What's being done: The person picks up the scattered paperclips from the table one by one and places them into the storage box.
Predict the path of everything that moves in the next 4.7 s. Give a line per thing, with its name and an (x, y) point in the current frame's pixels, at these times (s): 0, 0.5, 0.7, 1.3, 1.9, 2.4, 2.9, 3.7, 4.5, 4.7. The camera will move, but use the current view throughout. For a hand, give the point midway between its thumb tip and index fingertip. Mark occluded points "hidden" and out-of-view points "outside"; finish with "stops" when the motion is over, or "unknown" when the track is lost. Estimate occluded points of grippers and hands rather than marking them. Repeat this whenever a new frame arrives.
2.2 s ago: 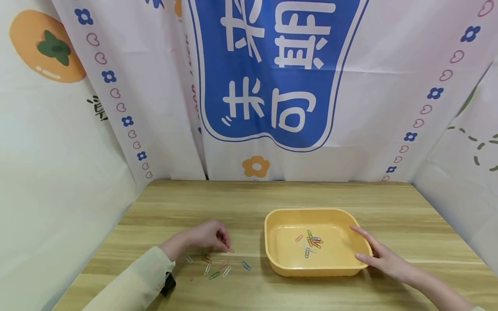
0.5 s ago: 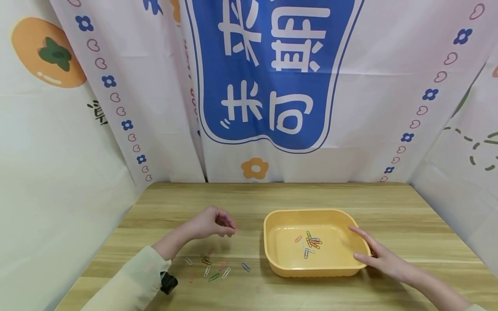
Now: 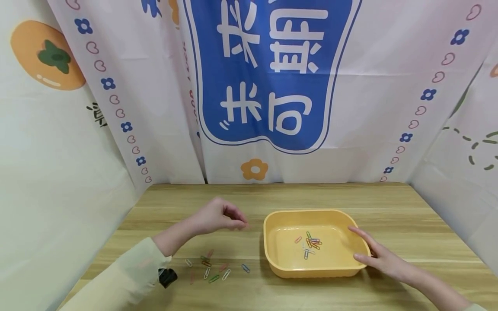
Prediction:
pink paperclip: (248, 226) (285, 211) (300, 210) (325, 217) (327, 235) (322, 245) stops
left hand: (239, 225) (275, 212) (291, 210) (316, 218) (317, 232) (304, 225) (264, 227) (231, 255) (238, 265) (238, 265)

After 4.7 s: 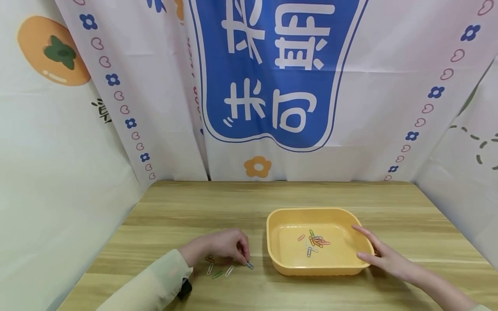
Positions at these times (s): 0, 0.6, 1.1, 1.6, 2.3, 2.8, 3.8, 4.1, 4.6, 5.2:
blue paperclip: (249, 265) (249, 266) (241, 239) (248, 222) (279, 220) (297, 225) (298, 240) stops
left hand: (241, 262) (238, 261) (232, 239) (238, 220) (270, 218) (288, 224) (277, 227) (258, 234) (225, 241) (204, 241)

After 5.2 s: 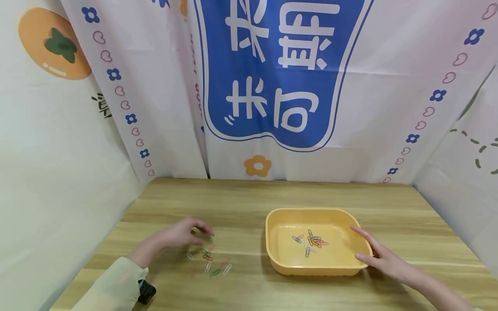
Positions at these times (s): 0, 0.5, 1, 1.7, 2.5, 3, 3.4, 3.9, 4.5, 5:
pink paperclip: (212, 248) (212, 248) (213, 247) (214, 249) (224, 227) (238, 220) (260, 218) (283, 219) (298, 233) (299, 236)
left hand: (203, 239) (208, 244) (208, 246) (206, 247) (216, 226) (228, 218) (251, 216) (275, 218) (289, 230) (290, 233)

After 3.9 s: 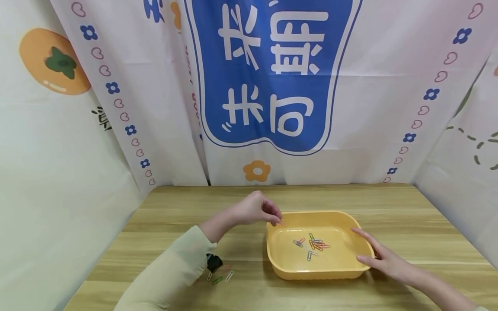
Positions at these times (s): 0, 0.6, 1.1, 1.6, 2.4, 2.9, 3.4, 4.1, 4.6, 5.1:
pink paperclip: (282, 223) (298, 236) (299, 240) stops
white paperclip: (192, 263) (192, 263) (192, 263) (192, 263) (192, 263) (192, 263) (193, 263) (194, 257) (204, 233) (235, 219)
left hand: (274, 222) (289, 234) (290, 237) (253, 230) (191, 249) (186, 260) (187, 260) (183, 257) (194, 233) (225, 219)

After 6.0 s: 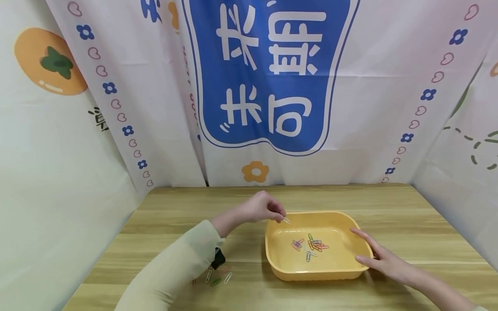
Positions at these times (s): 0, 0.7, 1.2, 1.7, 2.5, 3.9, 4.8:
white paperclip: (286, 220) (295, 238) (288, 242) stops
green paperclip: (206, 262) (206, 262) (206, 262) (206, 262) (206, 262) (210, 256) (211, 242)
left hand: (277, 219) (287, 234) (279, 232) (251, 231) (200, 246) (201, 256) (201, 241)

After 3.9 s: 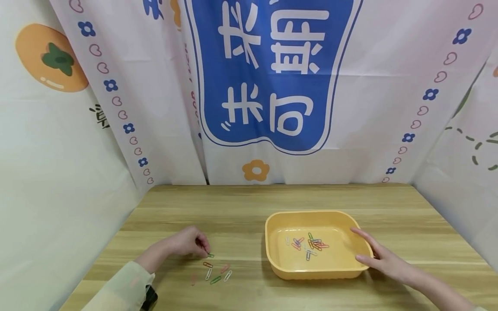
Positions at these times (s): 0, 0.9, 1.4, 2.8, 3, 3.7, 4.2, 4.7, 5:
green paperclip: (210, 255) (211, 240) (228, 222) (285, 227) (290, 229) (293, 240) stops
left hand: (202, 254) (202, 239) (217, 221) (278, 224) (281, 228) (288, 235) (259, 226) (217, 238) (207, 247)

